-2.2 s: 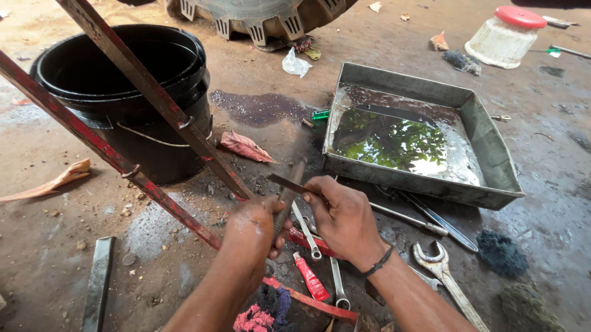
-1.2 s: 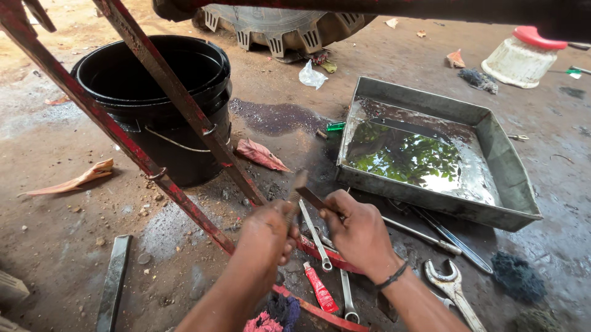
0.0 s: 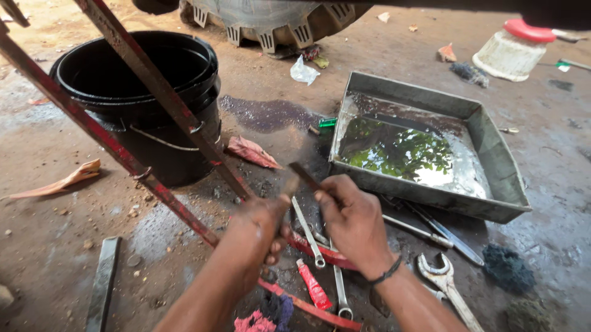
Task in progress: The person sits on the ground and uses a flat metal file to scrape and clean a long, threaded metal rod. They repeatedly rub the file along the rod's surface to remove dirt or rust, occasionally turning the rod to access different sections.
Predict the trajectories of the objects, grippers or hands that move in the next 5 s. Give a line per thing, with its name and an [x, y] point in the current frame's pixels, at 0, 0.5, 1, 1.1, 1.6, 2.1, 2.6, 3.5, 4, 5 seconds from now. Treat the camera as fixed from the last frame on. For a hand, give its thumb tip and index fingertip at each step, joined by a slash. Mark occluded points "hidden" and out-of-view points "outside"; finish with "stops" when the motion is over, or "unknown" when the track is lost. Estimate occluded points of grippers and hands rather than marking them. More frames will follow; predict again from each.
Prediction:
rusty coil spring (threaded-looking rod): [284, 200] [290, 207] [284, 207] [279, 193] [279, 191] [278, 191] [274, 185] [254, 175] [251, 173] [261, 175]
flat metal file: [307, 178] [293, 185] [293, 191] [295, 197] [294, 198] [290, 197] [278, 209] [279, 204] [279, 212] [289, 217]
left hand: [284, 200]/[285, 222] [282, 203]/[294, 216] [279, 201]/[287, 213] [275, 202]/[281, 213] [265, 198]/[277, 201] [267, 199]/[279, 202] [269, 194]/[278, 194] [242, 179]/[256, 175] [241, 179]/[260, 177] [250, 167]/[275, 172]
right hand: [321, 195]/[325, 191] [310, 203]/[314, 198] [307, 209]/[309, 205] [307, 210]/[310, 204] [305, 211]/[309, 207] [303, 215]/[305, 211] [292, 226]/[294, 222] [296, 220]/[301, 217] [298, 225]/[300, 221] [304, 223]/[305, 218]

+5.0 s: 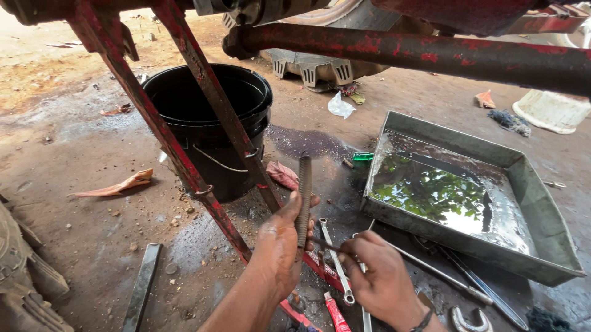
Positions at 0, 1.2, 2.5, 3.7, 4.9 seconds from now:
rusty coil spring (threaded-looking rod): [304, 203] [311, 211] [315, 226] [321, 249] [319, 257]
flat metal file: [328, 246] [321, 239] [330, 235] [338, 222] [349, 220]
left hand: [295, 194]/[316, 201] [298, 203]/[309, 210] [304, 206]/[317, 215] [316, 220]/[328, 236] [326, 225]/[332, 237]
right hand: [342, 255]/[343, 250] [338, 247]/[341, 241] [344, 248]/[344, 241] [358, 238]/[359, 232] [371, 237]/[368, 223]

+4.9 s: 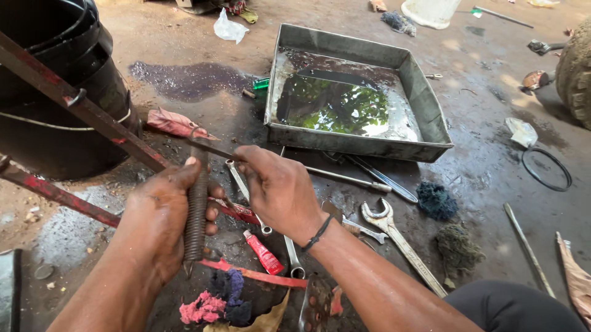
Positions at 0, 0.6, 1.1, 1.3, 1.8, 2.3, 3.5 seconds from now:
rusty coil spring (threaded-looking rod): [198, 203] [200, 201] [205, 206] [219, 207] [219, 205] [221, 194] [205, 171]
flat metal file: [215, 151] [233, 153] [228, 158] [209, 159] [210, 156] [210, 157] [225, 150]
left hand: [195, 165]/[210, 176] [197, 164]/[209, 174] [200, 167]/[216, 176] [212, 171]/[230, 181] [224, 177]/[231, 182] [226, 171]/[232, 171] [225, 180]/[214, 180]
right hand: [247, 165]/[239, 150] [263, 158]/[255, 149] [263, 165]/[252, 152] [253, 171]/[238, 158] [252, 173]/[239, 156] [253, 172]/[240, 157] [260, 163]/[253, 151]

